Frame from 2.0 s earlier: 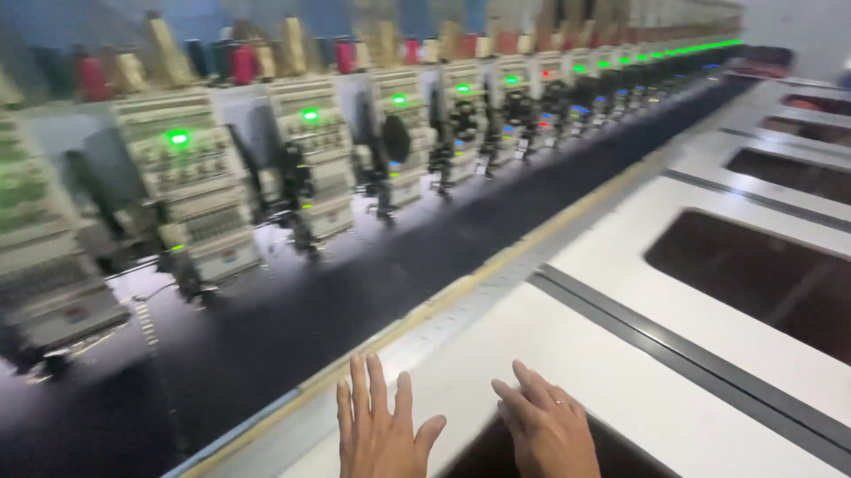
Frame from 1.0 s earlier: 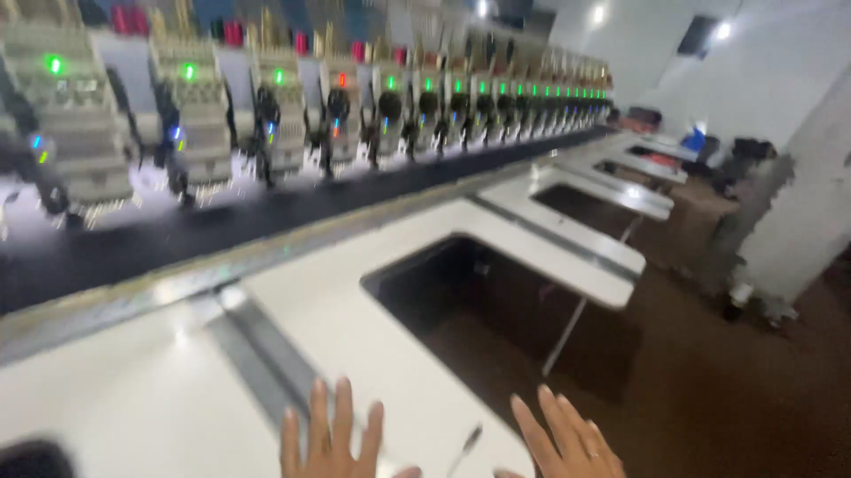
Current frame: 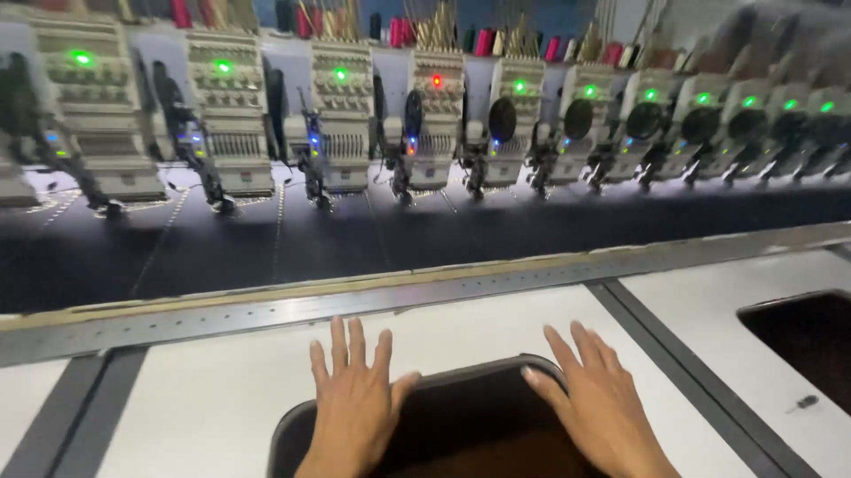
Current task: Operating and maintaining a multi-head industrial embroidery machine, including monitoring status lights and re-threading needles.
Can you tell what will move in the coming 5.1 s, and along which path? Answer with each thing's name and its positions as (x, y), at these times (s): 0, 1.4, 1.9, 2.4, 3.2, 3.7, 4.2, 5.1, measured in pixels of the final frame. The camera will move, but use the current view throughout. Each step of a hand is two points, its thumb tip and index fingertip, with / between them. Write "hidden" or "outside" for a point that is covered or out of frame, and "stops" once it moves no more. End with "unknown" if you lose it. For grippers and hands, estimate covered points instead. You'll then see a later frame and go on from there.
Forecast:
thin embroidery thread: hidden hidden (415, 195) (420, 212) (416, 199) (416, 200) (418, 204) (422, 217)
left hand: (414, 374)/(385, 331) (419, 203)/(419, 210) (413, 191)/(416, 196) (420, 211)/(420, 211) (413, 205)/(418, 208) (413, 204)/(417, 207) (416, 216)/(419, 227) (411, 205)/(416, 208)
right hand: (530, 374)/(549, 329) (435, 245)/(436, 236) (424, 197)/(421, 200) (422, 211)/(418, 208) (427, 184)/(427, 188) (424, 191)/(425, 193) (422, 189)/(422, 189) (429, 216)/(427, 221)

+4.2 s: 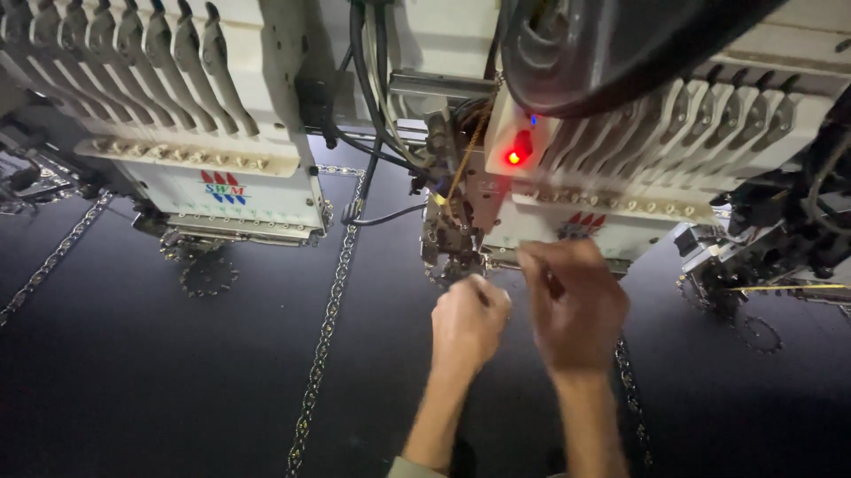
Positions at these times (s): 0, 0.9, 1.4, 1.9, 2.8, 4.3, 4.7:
thin embroidery thread: (500, 270) (503, 309) (504, 313) (477, 303) (491, 298) hidden hidden
left hand: (491, 284)/(490, 310) (482, 261)/(491, 276) (493, 276)/(490, 292) (494, 329)/(474, 327) (480, 285)/(502, 281) unknown
right hand: (523, 248)/(523, 248) (524, 317)/(514, 323) (522, 314)/(509, 314) (481, 296)/(475, 290) (496, 322)/(481, 325) (554, 332)/(737, 79) unknown

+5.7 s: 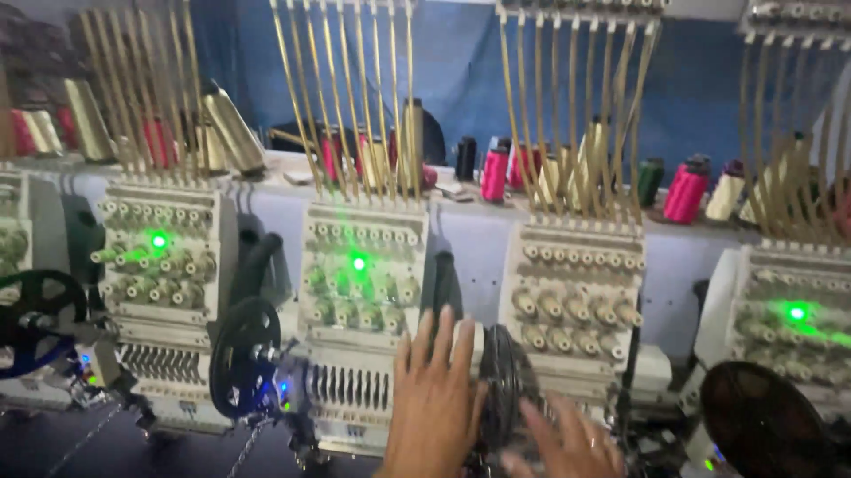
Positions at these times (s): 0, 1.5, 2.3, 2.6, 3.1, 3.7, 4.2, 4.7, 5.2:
left hand: (487, 385)/(471, 321) (433, 155)/(432, 145) (432, 148)/(432, 148) (435, 138)/(441, 134) (437, 132)/(440, 113) (438, 128)/(445, 112) (439, 131)/(440, 122) (434, 127)/(443, 120) (426, 132)/(427, 123)
right hand: (507, 459)/(526, 402) (433, 227)/(436, 191) (439, 223)/(439, 190) (445, 223)/(446, 189) (451, 222)/(445, 194) (455, 223)/(449, 196) stops

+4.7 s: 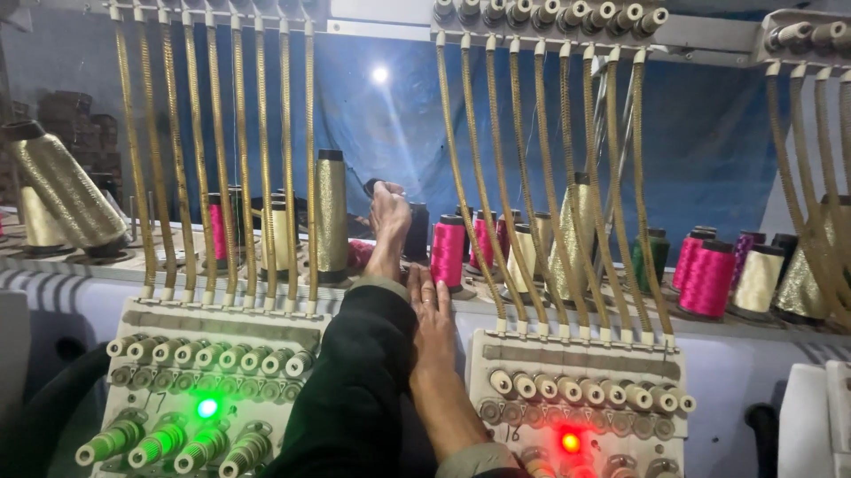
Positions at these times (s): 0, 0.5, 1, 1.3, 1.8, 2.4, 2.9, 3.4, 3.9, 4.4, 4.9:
left hand: (389, 198)/(399, 190) (380, 204)/(381, 193) (391, 238)/(394, 234) (409, 266)/(414, 269) (410, 248)/(413, 234) outside outside outside outside outside outside
right hand: (417, 319)/(407, 280) (416, 319)/(409, 285) (420, 317)/(411, 286) (411, 336)/(407, 301) (414, 377)/(404, 327) outside outside outside outside outside outside

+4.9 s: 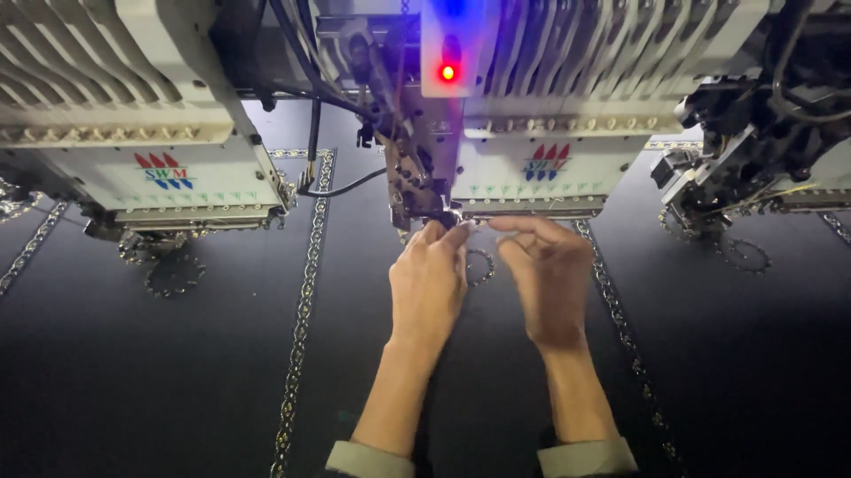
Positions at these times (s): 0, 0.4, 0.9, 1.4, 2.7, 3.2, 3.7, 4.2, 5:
thin embroidery thread: (477, 224) (479, 224) (473, 219) (474, 223) hidden hidden hidden (472, 244) (471, 223)
right hand: (503, 251)/(489, 225) (512, 249)/(495, 225) (489, 244)/(472, 213) (483, 238)/(479, 200) unknown

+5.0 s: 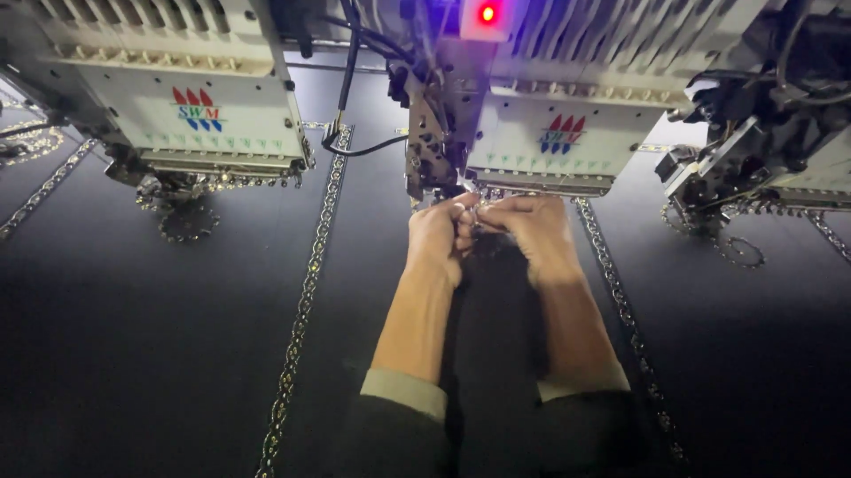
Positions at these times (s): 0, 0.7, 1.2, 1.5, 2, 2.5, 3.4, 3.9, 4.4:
thin embroidery thread: (475, 208) (474, 208) (472, 210) (472, 209) (470, 206) (474, 204) (456, 246) (475, 221) (506, 243)
left hand: (461, 209)/(473, 198) (458, 216)/(470, 201) (457, 216)/(467, 202) (458, 217)/(468, 202) (462, 202)/(468, 203) (466, 204)/(468, 213) (401, 217)/(395, 220) (321, 183)/(335, 170) (510, 240)/(523, 234)
right hand: (476, 214)/(477, 210) (480, 216)/(479, 212) (480, 218)/(481, 214) (480, 216)/(481, 213) (479, 212)/(483, 210) (475, 213)/(479, 215) (463, 253)/(463, 248) (483, 237)/(477, 226) (518, 247)/(514, 234)

